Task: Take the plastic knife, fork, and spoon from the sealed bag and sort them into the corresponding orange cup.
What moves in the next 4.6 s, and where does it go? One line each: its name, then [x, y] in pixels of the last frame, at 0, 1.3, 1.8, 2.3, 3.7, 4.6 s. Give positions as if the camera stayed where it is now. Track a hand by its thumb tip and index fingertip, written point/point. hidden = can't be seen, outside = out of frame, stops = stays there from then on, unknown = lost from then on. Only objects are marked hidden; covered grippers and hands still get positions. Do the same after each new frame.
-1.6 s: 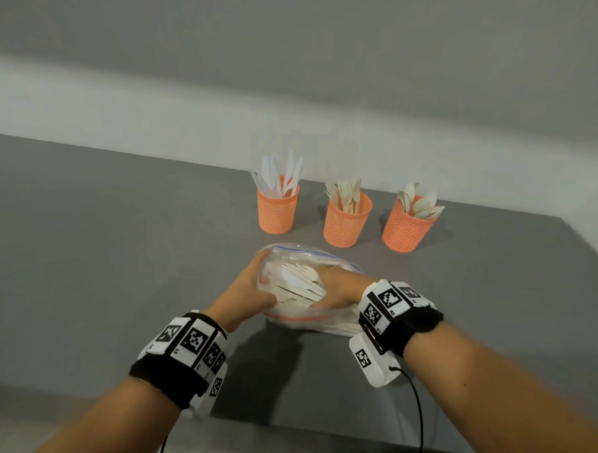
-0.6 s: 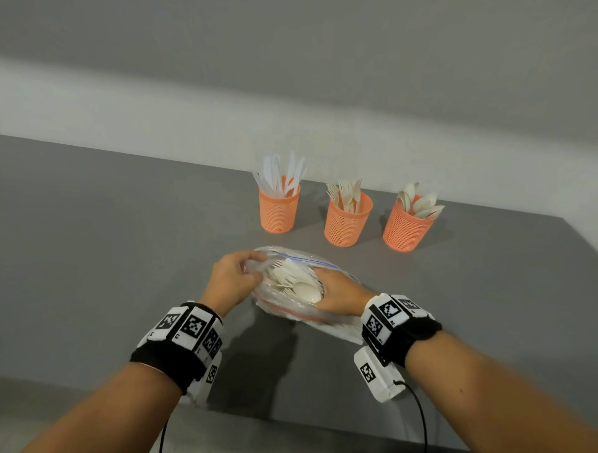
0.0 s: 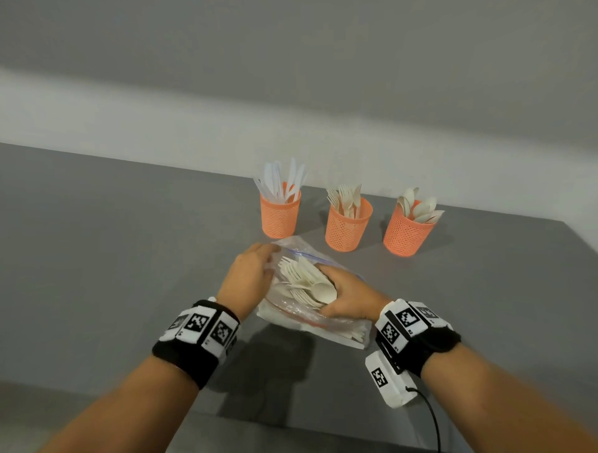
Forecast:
bunch of mixed plastic cutlery: [308, 283] [321, 228] [294, 239] [281, 227] [229, 207] [241, 213]
left hand: [269, 268]/[279, 253] [333, 251]/[338, 240] [313, 235]/[320, 225] [301, 224]/[311, 222] [248, 209]/[252, 200] [265, 215]/[265, 206]
right hand: [317, 310]/[304, 273] [299, 229]/[297, 225] [310, 219]/[307, 225] [291, 255]/[287, 218] [289, 163]/[297, 143] [273, 177]/[275, 173]

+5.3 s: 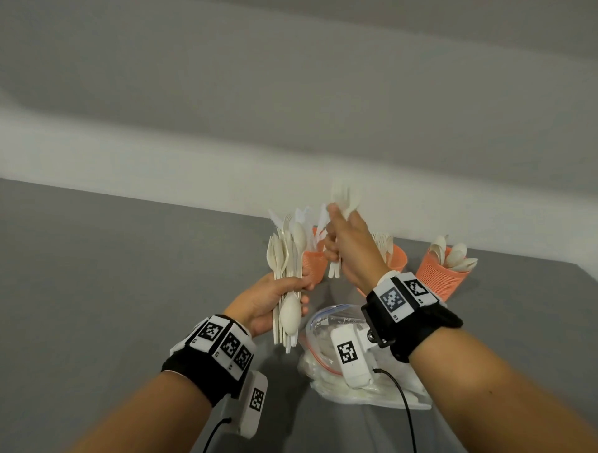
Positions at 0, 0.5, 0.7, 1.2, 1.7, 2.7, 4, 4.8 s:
bunch of mixed plastic cutlery: [287, 282] [299, 290] [305, 285] [308, 282] [312, 285] [310, 282] [305, 271] [270, 268]
bunch of plastic forks: [338, 232] [346, 226] [349, 230] [394, 220] [354, 250] [351, 261] [353, 253] [375, 194]
white plastic knife: hidden hidden hidden hidden hidden hidden [323, 264] [347, 195]
left hand: [312, 283]/[313, 276] [320, 303]/[329, 287] [326, 295]/[333, 282] [327, 277]/[331, 271] [331, 279]/[345, 277] [327, 290]/[334, 278] [321, 265]/[331, 253] [289, 259]/[282, 242]
right hand: [330, 207]/[328, 215] [329, 215]/[327, 225] [323, 215]/[320, 223] [356, 205]/[360, 209] [328, 266]/[327, 264] [319, 271]/[317, 266] [318, 251]/[312, 258] [350, 191]/[343, 194]

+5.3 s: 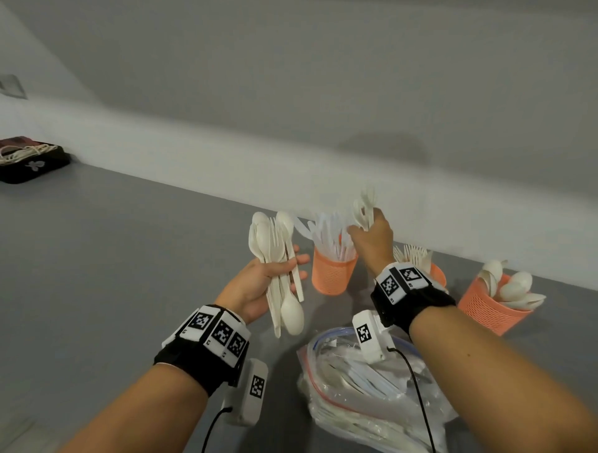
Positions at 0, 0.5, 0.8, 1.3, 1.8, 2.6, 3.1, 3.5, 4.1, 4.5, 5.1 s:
bunch of mixed plastic cutlery: [278, 271] [313, 277] [328, 285] [341, 279] [346, 276] [299, 265] [324, 278] [331, 284] [335, 270] [345, 273] [350, 273]
bunch of plastic forks: [366, 217] [352, 253] [438, 227] [442, 256] [429, 269] [429, 269] hidden hidden hidden hidden hidden
bunch of plastic forks: hidden hidden hidden hidden hidden hidden hidden hidden [363, 252] [383, 269] [379, 263]
left hand: [296, 262]/[299, 249] [336, 268]/[345, 265] [348, 266]/[353, 263] [359, 263]/[365, 257] [366, 261]/[368, 255] [313, 243]/[314, 240] [348, 271]/[364, 276] [356, 284]/[361, 287] [357, 282]/[347, 237] [362, 276]/[366, 243] [372, 285]/[369, 254]
right hand: [351, 226]/[356, 213] [316, 241]/[319, 252] [417, 209]/[413, 215] [426, 229]/[442, 221] [409, 228]/[405, 219] [366, 322]/[362, 305] [360, 287]/[356, 283] [354, 250]/[350, 244] [359, 243]/[358, 245] [353, 243]/[362, 229] [352, 254]/[352, 254]

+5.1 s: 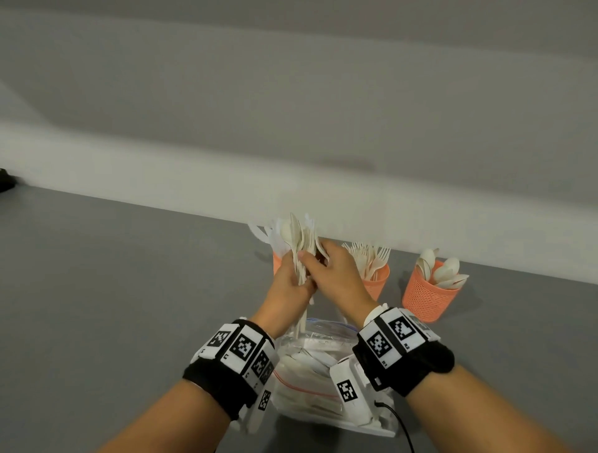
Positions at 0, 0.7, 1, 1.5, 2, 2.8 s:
bunch of mixed plastic cutlery: [299, 267] [292, 270] [295, 269] [293, 263] [297, 274] [359, 267]
bunch of plastic forks: [323, 256] [335, 259] [321, 265] [326, 255] [403, 257] [449, 246]
left hand: [318, 276]/[316, 249] [303, 264]/[312, 258] [312, 274]/[316, 258] [313, 268]/[319, 249] [322, 262]/[314, 270] [375, 252]/[391, 256]
right hand: [298, 250]/[300, 250] [324, 219]/[324, 216] [287, 261]/[296, 262] [315, 219]/[301, 233] [388, 217]/[393, 221] [433, 234]/[436, 233]

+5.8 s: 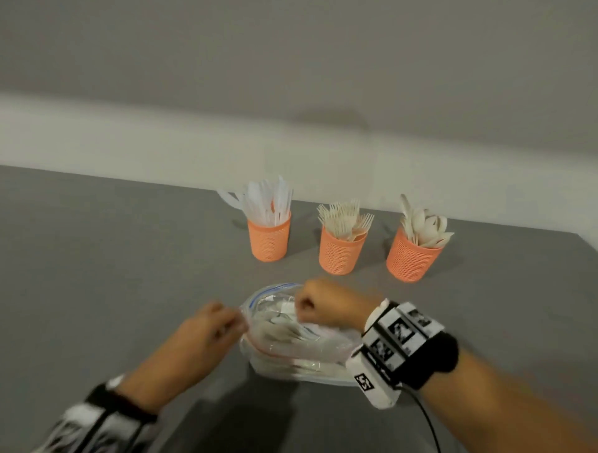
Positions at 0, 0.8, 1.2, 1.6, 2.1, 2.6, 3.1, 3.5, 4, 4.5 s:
clear zip bag: hidden [295, 335] [297, 334] [298, 320] [291, 322] stops
second bunch of mixed plastic cutlery: hidden [283, 336] [285, 320] [304, 272] [338, 246] [289, 251] [285, 254] [284, 256] [277, 251] [269, 247]

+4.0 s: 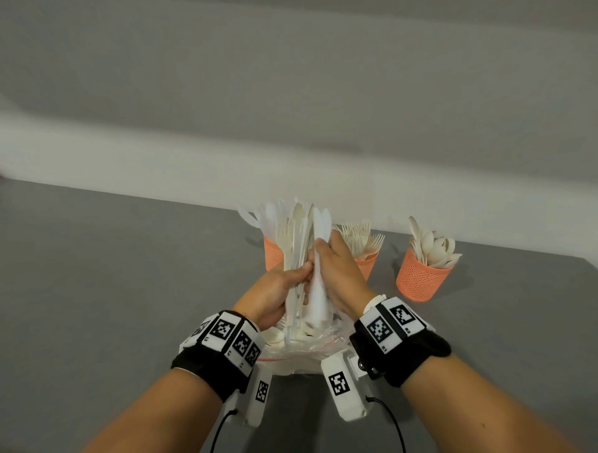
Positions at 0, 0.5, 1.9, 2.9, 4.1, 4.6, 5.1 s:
second bunch of mixed plastic cutlery: [295, 267] [288, 264] [239, 242] [245, 230] [247, 238] [274, 237] [295, 240]
white plastic knives: [320, 262] [319, 258] [294, 197] [287, 207] hidden hidden hidden
pair of plastic forks: hidden hidden hidden hidden hidden [296, 236] [386, 209]
left hand: [313, 264]/[325, 268] [306, 269]/[317, 266] [251, 233]/[267, 234] [257, 232]/[277, 239] [256, 235]/[264, 226] [277, 224]/[293, 221] [305, 229]/[306, 237]
right hand: [317, 240]/[311, 242] [282, 240]/[286, 239] [288, 179]/[287, 196] [251, 223]/[252, 229] [232, 219]/[247, 216] [290, 214]/[281, 216] [380, 184]/[376, 167]

